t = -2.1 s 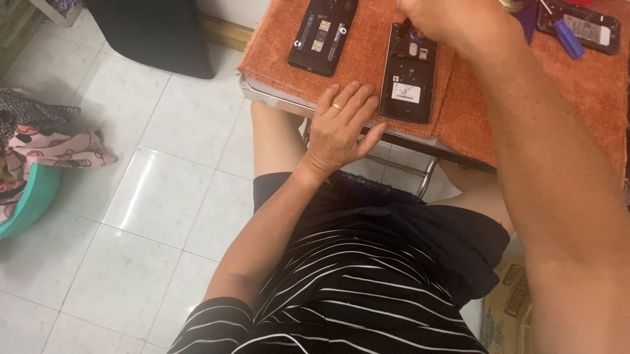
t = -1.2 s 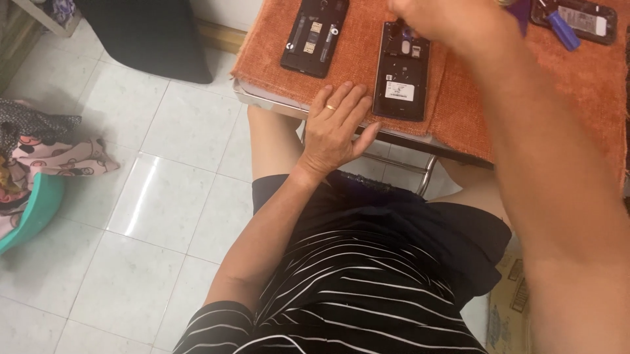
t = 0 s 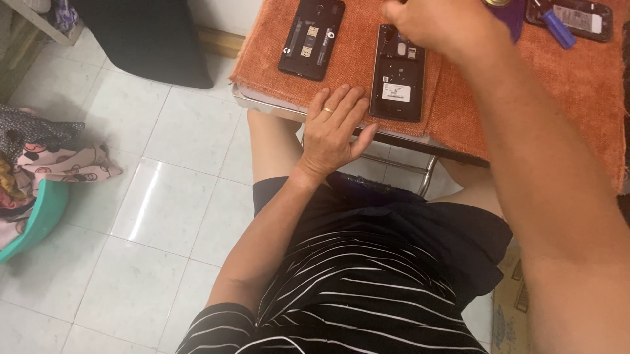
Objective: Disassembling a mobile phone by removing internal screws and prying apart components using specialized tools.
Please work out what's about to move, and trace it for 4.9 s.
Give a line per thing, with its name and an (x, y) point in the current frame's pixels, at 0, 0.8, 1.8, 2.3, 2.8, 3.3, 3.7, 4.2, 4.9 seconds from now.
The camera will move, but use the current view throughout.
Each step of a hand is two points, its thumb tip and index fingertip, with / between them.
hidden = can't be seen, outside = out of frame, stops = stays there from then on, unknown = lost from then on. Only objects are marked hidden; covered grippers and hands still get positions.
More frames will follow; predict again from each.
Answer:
black precision screwdriver: (402, 2) outside outside outside (405, 2) (483, 56) (463, 76) (465, 78) (454, 80)
right hand: (394, 11)/(408, 32) (387, 10)/(406, 9) (399, 16)/(391, 16) (392, 10)/(408, 12) (394, 13)/(413, 15) (486, 47)/(504, 10) (466, 71)/(489, 37) (468, 70)/(493, 37) (459, 76)/(478, 40)

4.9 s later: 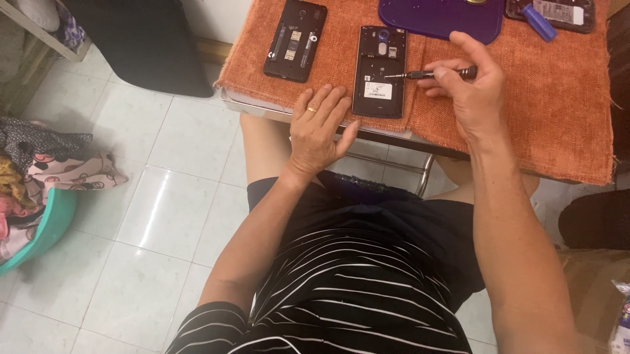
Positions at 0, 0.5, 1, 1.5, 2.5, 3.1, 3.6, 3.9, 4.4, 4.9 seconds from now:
black precision screwdriver: (431, 75) (456, 53) (454, 55) (453, 60) (455, 68) (453, 69) (452, 66) (455, 66) (450, 52) (417, 23)
right hand: (435, 70)/(452, 35) (460, 43)/(478, 18) (461, 54)/(470, 17) (458, 68)/(465, 31) (456, 77)/(464, 43) (456, 79)/(463, 45) (456, 75)/(461, 42) (462, 71)/(467, 37) (451, 56)/(466, 4) (405, 24)/outside

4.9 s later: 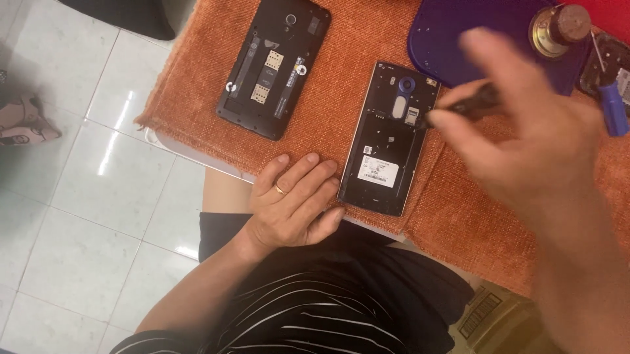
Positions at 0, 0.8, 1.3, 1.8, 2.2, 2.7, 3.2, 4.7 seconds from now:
black precision screwdriver: (463, 106) (491, 128) (495, 128) (503, 123) (497, 127) (502, 125) (504, 125) (494, 127)
right hand: (444, 95)/(472, 44) (466, 114)/(480, 123) (479, 128)/(487, 123) (500, 117)/(507, 121) (497, 121)/(502, 126) (509, 109)/(509, 126) (524, 94)/(505, 123) (500, 103)/(503, 130)

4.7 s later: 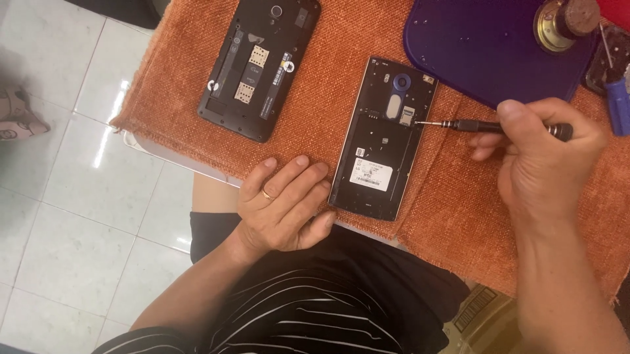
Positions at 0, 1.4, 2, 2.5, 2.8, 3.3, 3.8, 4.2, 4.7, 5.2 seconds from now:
black precision screwdriver: (494, 127) (480, 145) (474, 148) (482, 152) (499, 149) (531, 163) (556, 149) (508, 113) (493, 113) (488, 112)
left hand: (331, 215)/(328, 187) (331, 214)/(326, 188) (400, 183)/(408, 158) (407, 158)/(423, 127) (407, 152)/(419, 124) (401, 147)/(414, 122) (354, 186)/(357, 170) (353, 177)/(348, 168) (355, 175)/(349, 164) (355, 174)/(350, 163)
right hand: (501, 101)/(503, 131) (463, 146)/(481, 138) (462, 151)/(469, 148) (464, 151)/(473, 144) (488, 144)/(493, 144) (521, 152)/(503, 154) (522, 148)/(542, 92) (477, 84)/(518, 60) (477, 86)/(517, 62) (471, 85)/(513, 57)

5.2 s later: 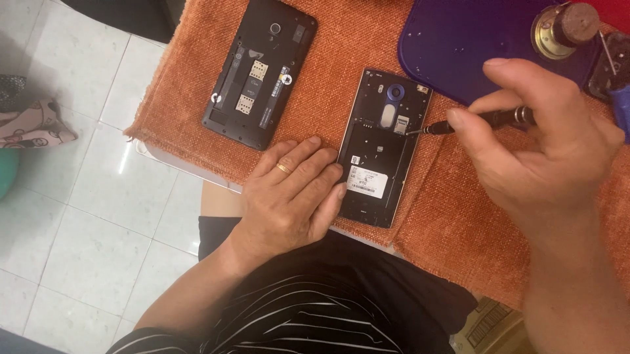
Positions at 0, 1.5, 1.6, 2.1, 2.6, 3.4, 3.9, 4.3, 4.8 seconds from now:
black precision screwdriver: (476, 121) (487, 110) (487, 110) (471, 114) (476, 124) (475, 124) (469, 124) (458, 123) (438, 126)
left hand: (346, 181)/(342, 170) (347, 181)/(342, 173) (347, 181)/(342, 173) (346, 183)/(341, 175) (343, 184)/(339, 176) (344, 185)/(341, 174) (345, 184)/(341, 175) (341, 187)/(336, 178) (333, 197)/(322, 179)
right hand: (460, 95)/(497, 68) (473, 87)/(509, 50) (474, 87)/(509, 51) (464, 90)/(475, 62) (472, 97)/(495, 66) (471, 97)/(497, 67) (466, 104)/(479, 66) (429, 101)/(457, 96) (441, 107)/(415, 85)

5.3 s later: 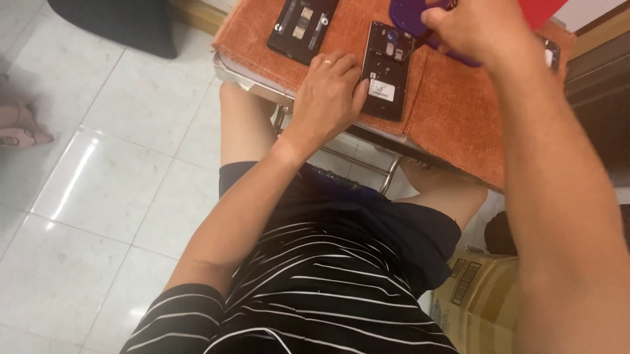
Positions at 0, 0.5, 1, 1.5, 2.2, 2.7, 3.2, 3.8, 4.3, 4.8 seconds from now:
black precision screwdriver: (430, 29) (433, 32) (436, 27) (435, 25) (442, 24) (445, 21) (441, 20) (445, 18) (443, 17) (434, 33)
left hand: (366, 79)/(358, 80) (375, 80)/(376, 55) (378, 83)/(374, 67) stops
right hand: (427, 17)/(426, 12) (438, 18)/(448, 28) (442, 19)/(440, 29) (442, 9)/(455, 22) (437, 19)/outside (452, 7)/(460, 14) (435, 14)/outside (450, 25)/(447, 23) (449, 4)/outside (435, 26)/(441, 35)

